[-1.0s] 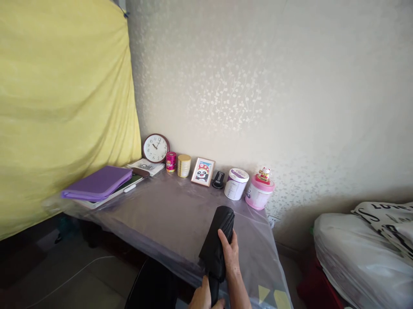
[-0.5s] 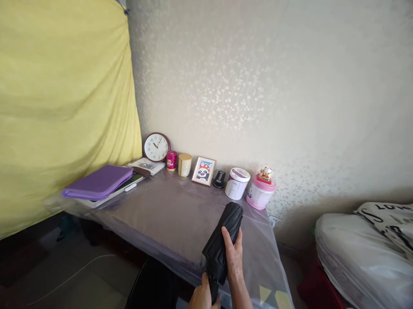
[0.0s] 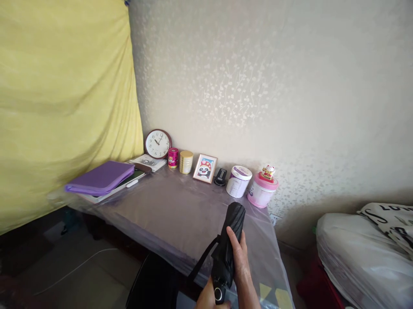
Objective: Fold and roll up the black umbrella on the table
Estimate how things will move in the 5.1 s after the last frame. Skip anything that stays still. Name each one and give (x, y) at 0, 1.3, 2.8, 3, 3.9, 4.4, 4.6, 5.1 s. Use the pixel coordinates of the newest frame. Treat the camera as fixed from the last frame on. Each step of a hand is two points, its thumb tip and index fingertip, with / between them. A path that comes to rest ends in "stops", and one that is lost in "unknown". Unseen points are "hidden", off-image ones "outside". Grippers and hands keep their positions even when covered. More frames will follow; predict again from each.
black folding umbrella: (228, 244) (224, 250) (223, 240) (220, 241) (221, 244) (220, 247) stops
left hand: (234, 303)/(227, 278) (224, 305)/(207, 262) (217, 271)/(210, 236) (210, 269)/(213, 237) (207, 269)/(217, 243) (207, 274)/(212, 244) (202, 279)/(210, 246) (196, 279)/(207, 246)
right hand: (230, 228)/(231, 224) (223, 234)/(227, 232) (223, 232)/(230, 228) (223, 234)/(230, 226) (223, 237)/(221, 238) (215, 233)/(214, 233) (225, 226)/(222, 226) (217, 237)/(210, 233)

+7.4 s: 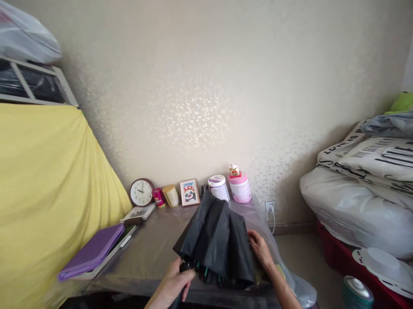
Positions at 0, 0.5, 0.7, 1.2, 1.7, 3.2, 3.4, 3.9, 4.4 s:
black folding umbrella: (216, 242) (219, 243) (220, 243) (223, 244) (228, 248) (233, 256) (233, 254) (231, 247) (233, 258)

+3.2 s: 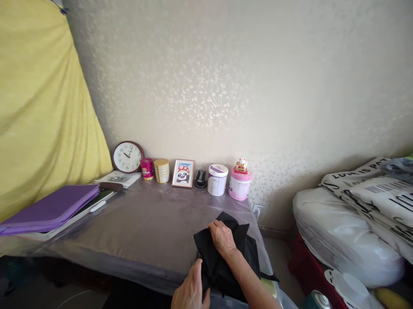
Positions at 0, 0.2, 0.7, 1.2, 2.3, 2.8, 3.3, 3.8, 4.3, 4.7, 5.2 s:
black folding umbrella: (226, 256) (226, 254) (227, 247) (226, 258) (218, 251) (217, 249) (218, 249) (219, 244) (220, 251) stops
left hand: (201, 289)/(201, 258) (204, 288)/(207, 248) (204, 286)/(208, 253) (204, 287)/(205, 253) (203, 280)/(197, 256) (203, 279)/(198, 257) (203, 276)/(201, 261) (201, 286)/(210, 257) (197, 281)/(206, 252) (200, 289)/(205, 252) (202, 284)/(205, 251)
right hand: (212, 227)/(210, 229) (212, 227)/(209, 230) (213, 253)/(206, 248) (217, 222)/(215, 226) (232, 243)/(230, 240) (206, 232)/(207, 225) (201, 233)/(199, 234) (200, 244)/(194, 249) (205, 228)/(202, 232) (215, 213)/(212, 213) (247, 239)/(246, 238)

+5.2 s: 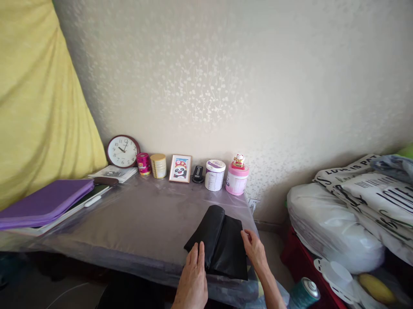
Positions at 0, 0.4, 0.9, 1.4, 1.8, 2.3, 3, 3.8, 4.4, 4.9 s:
left hand: (199, 274)/(202, 244) (198, 274)/(202, 244) (196, 278)/(202, 249) (199, 272)/(198, 251) (207, 267)/(212, 250) (203, 273)/(211, 248) (198, 274)/(205, 242) (200, 271)/(201, 240) (200, 270)/(201, 239) (198, 276)/(201, 241)
right hand: (243, 232)/(242, 231) (234, 234)/(233, 231) (208, 221)/(208, 216) (201, 226)/(203, 219) (195, 229)/(192, 238) (201, 233)/(194, 233) (206, 212)/(203, 216) (240, 228)/(238, 230) (237, 225)/(233, 229) (221, 213)/(220, 213)

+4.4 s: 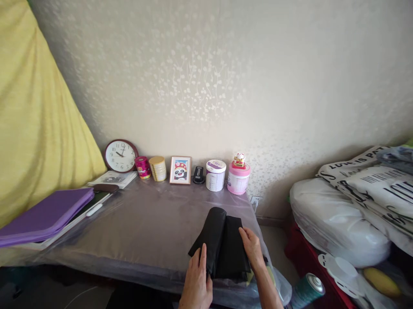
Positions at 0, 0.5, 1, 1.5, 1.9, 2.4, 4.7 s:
left hand: (204, 277)/(204, 244) (203, 283)/(204, 246) (204, 281)/(206, 251) (203, 273)/(201, 255) (206, 281)/(209, 250) (197, 281)/(207, 247) (196, 277)/(195, 240)
right hand: (240, 228)/(237, 231) (223, 217)/(222, 216) (210, 219)/(211, 214) (204, 227)/(200, 231) (205, 239)/(197, 239) (208, 217)/(204, 219) (238, 234)/(233, 232)

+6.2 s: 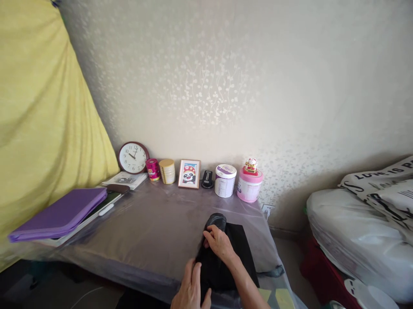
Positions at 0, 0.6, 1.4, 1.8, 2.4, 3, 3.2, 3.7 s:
black folding umbrella: (223, 256) (222, 248) (221, 252) (223, 251) (221, 251) (219, 252) (219, 252) (219, 248)
left hand: (203, 289)/(201, 264) (199, 294)/(213, 261) (201, 294)/(208, 254) (203, 291)/(207, 253) (203, 293)/(207, 254) (203, 294)/(208, 267) (204, 293)/(203, 263) (215, 287)/(217, 260)
right hand: (206, 231)/(205, 232) (203, 250)/(198, 252) (222, 211)/(220, 211) (250, 236)/(247, 239) (225, 229)/(225, 231) (208, 230)/(210, 224) (204, 231)/(203, 237) (200, 242)/(196, 251)

